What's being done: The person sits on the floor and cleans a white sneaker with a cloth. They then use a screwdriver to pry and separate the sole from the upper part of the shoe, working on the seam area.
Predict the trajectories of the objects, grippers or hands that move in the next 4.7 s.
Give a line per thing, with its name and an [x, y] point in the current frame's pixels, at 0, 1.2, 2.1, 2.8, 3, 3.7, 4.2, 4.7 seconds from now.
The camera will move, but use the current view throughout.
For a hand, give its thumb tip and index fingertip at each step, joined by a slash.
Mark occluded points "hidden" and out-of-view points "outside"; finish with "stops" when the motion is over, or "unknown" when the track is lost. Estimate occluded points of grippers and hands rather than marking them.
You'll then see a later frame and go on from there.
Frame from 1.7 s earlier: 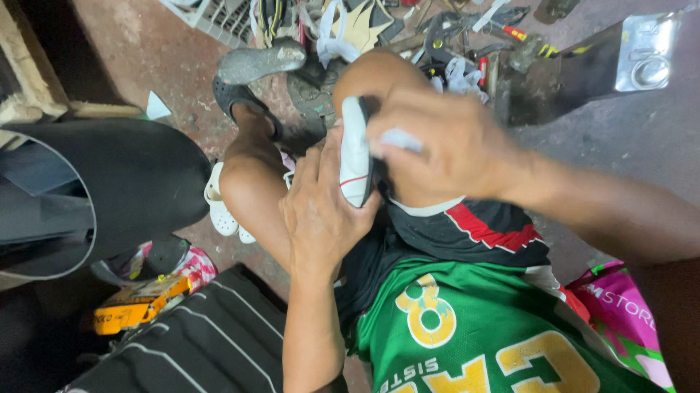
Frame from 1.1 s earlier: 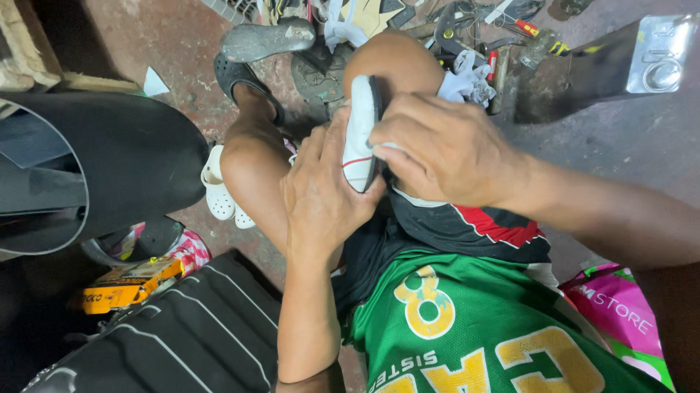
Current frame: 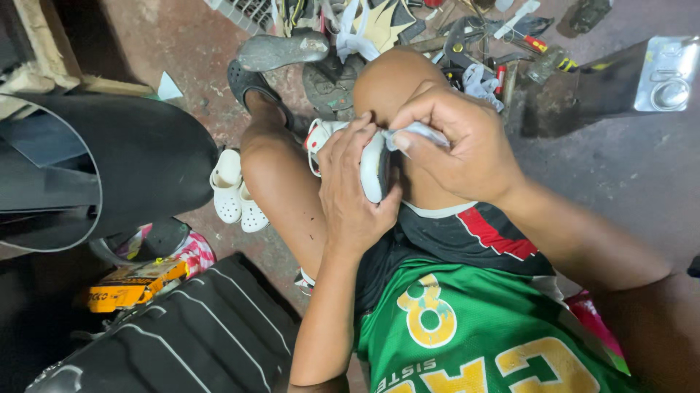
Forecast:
white sneaker with red trim and black sole: [366, 158] [342, 149] [342, 149] [352, 138] [336, 130] [301, 139] [308, 142] [312, 143]
white cleaning cloth: [421, 134] [411, 177] [422, 151] [447, 136] [447, 132] [365, 208] [411, 145] [390, 226]
left hand: [393, 179]/[369, 127] [395, 177]/[373, 119] [394, 168]/[375, 117] [379, 166]/[357, 92] [376, 165]/[343, 103] [378, 182]/[336, 137] [389, 180]/[341, 130] [374, 178]/[329, 133]
right hand: [399, 137]/[397, 129] [395, 183]/[395, 171] [399, 158]/[399, 145] [445, 134]/[441, 127] [450, 113]/[443, 108] [364, 206]/[358, 197] [375, 209]/[364, 200] [378, 220]/[371, 209]

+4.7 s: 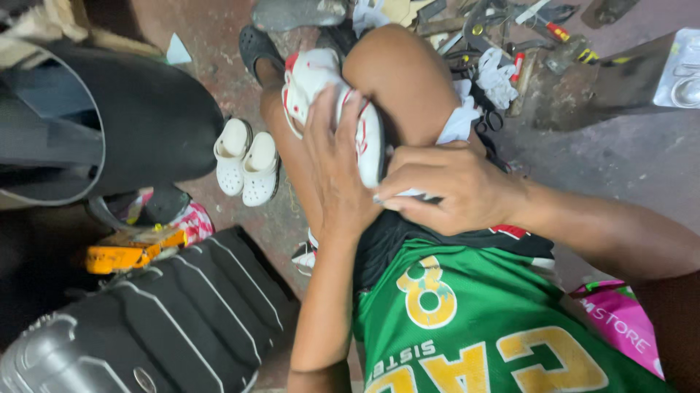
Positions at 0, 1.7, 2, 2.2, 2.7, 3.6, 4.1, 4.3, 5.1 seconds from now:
white sneaker with red trim and black sole: [331, 109] [264, 138] [200, 173] [180, 193] [162, 223] hidden hidden hidden hidden
white cleaning cloth: [413, 193] [524, 46] hidden hidden hidden [502, 56] stops
off-white sneaker with lime stripe: hidden hidden hidden hidden hidden hidden outside outside [469, 67]
left hand: [390, 152]/[351, 99] [235, 173]/[197, 131] [75, 172]/[106, 150] [37, 227]/[98, 177] [94, 245]/[114, 196] [283, 247]/[281, 251] [257, 216]/[256, 225] [231, 193]/[233, 199] [307, 93]/[304, 72]
right hand: [394, 193]/[388, 181] [545, 17]/[541, 18] unknown

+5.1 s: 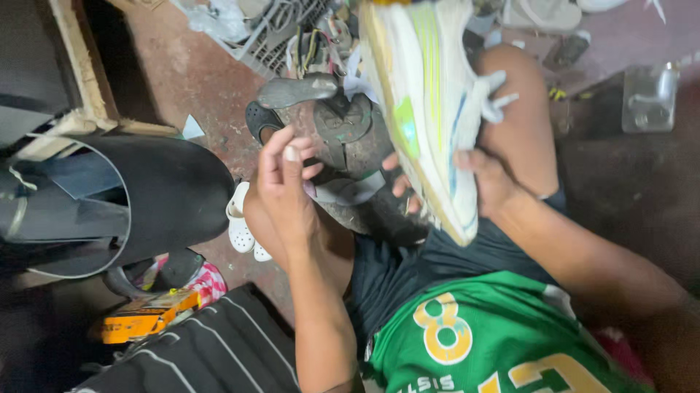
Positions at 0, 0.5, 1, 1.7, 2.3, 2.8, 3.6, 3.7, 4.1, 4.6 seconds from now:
off-white sneaker with lime stripe: [429, 109] [383, 165] [382, 161] [361, 145] [341, 134] [315, 150] [359, 187] [379, 202] [378, 205] [377, 214]
left hand: [291, 150]/[288, 131] [315, 150]/[325, 119] [350, 171]/[324, 129] [343, 186]/[348, 160] [350, 179]/[322, 145] [310, 196]/[303, 161] [304, 201]/[319, 163] [327, 202]/[341, 166] [341, 186]/[330, 165] [328, 190]/[325, 182]
right hand: [464, 153]/[397, 147] [422, 208]/[398, 181] [392, 157]/[383, 148] [396, 232]/[379, 203] [380, 197]/[379, 183] [384, 203]/[383, 194] [388, 156]/[372, 112] [360, 176]/[347, 133] [357, 197]/[362, 164] [355, 215]/[358, 174]

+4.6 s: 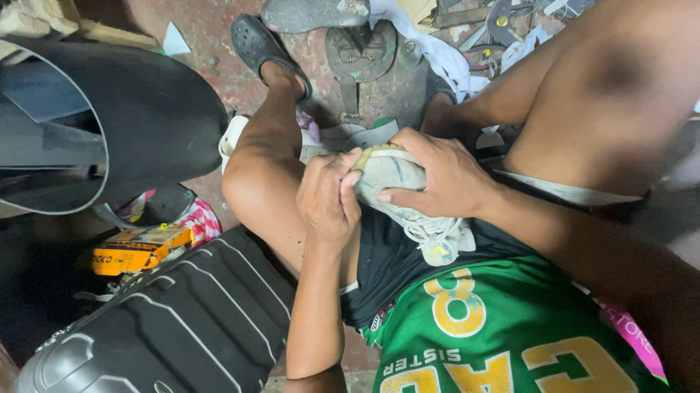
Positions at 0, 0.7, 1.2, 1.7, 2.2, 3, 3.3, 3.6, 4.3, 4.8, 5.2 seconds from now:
off-white sneaker with lime stripe: [410, 202] [413, 207] [411, 212] [411, 211] [411, 213] [413, 211] [410, 214] [408, 218] [396, 225] [391, 123] [398, 88]
left hand: [357, 167]/[355, 156] [357, 165]/[356, 154] [362, 175]/[358, 165] [356, 163]/[357, 162] [356, 172]/[353, 171] [357, 181]/[356, 171] [343, 172]/[348, 176] [341, 166]/[343, 186] [331, 190]/[338, 199] [357, 108]/[356, 126] [359, 83]/[361, 97]
right hand: [382, 198]/[392, 149] [382, 188]/[389, 151] [380, 198]/[394, 163] [380, 192]/[394, 163] [378, 198]/[397, 170] [378, 196]/[394, 170] [374, 203]/[393, 177] [375, 204]/[396, 177] [437, 212]/[422, 140] [519, 17]/[520, 9] [492, 39]/[502, 25]

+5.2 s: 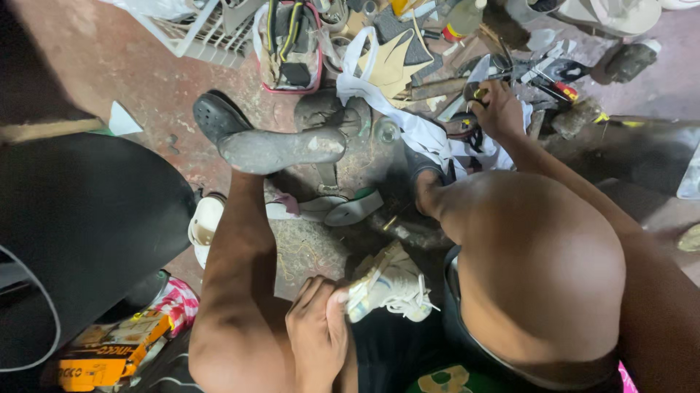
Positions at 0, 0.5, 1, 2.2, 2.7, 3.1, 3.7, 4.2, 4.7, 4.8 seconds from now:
off-white sneaker with lime stripe: [388, 284] [378, 263] [375, 262] outside outside outside outside outside outside outside
small yellow bottle cap: [479, 94] [418, 110] hidden [358, 285] stops
left hand: [340, 288]/[343, 292] [338, 276]/[337, 283] [334, 271]/[332, 281] outside outside outside outside outside outside outside
right hand: [473, 103]/[484, 88] [417, 119]/[422, 104] [379, 138]/[376, 128] outside outside outside outside outside outside outside

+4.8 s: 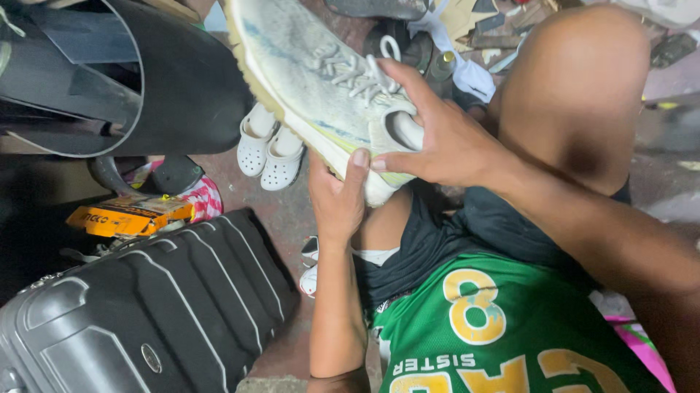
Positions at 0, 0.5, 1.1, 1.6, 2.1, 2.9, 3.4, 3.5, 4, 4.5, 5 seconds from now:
off-white sneaker with lime stripe: [323, 87] [315, 114] [313, 121] [324, 124] [330, 120] [332, 122] [357, 127] [359, 127] [334, 124] [382, 176] [436, 211]
left hand: [361, 152]/[337, 123] [365, 191]/[318, 150] [344, 195]/[305, 149] [334, 188]/[315, 156] [338, 187]/[320, 154] [341, 203]/[301, 177] [357, 204]/[326, 173] [355, 207]/[326, 174] [326, 203]/[305, 170] [303, 152]/[332, 129] [390, 134]/[414, 123]
right hand: [379, 168]/[386, 60] [361, 179]/[361, 83] [357, 205]/[367, 155] [349, 197]/[375, 189] [343, 192]/[369, 177] [334, 182]/[350, 176] [359, 199]/[393, 201] [358, 198]/[390, 203] [352, 201]/[383, 199] [420, 306]/[402, 266] [455, 239]/[450, 183]

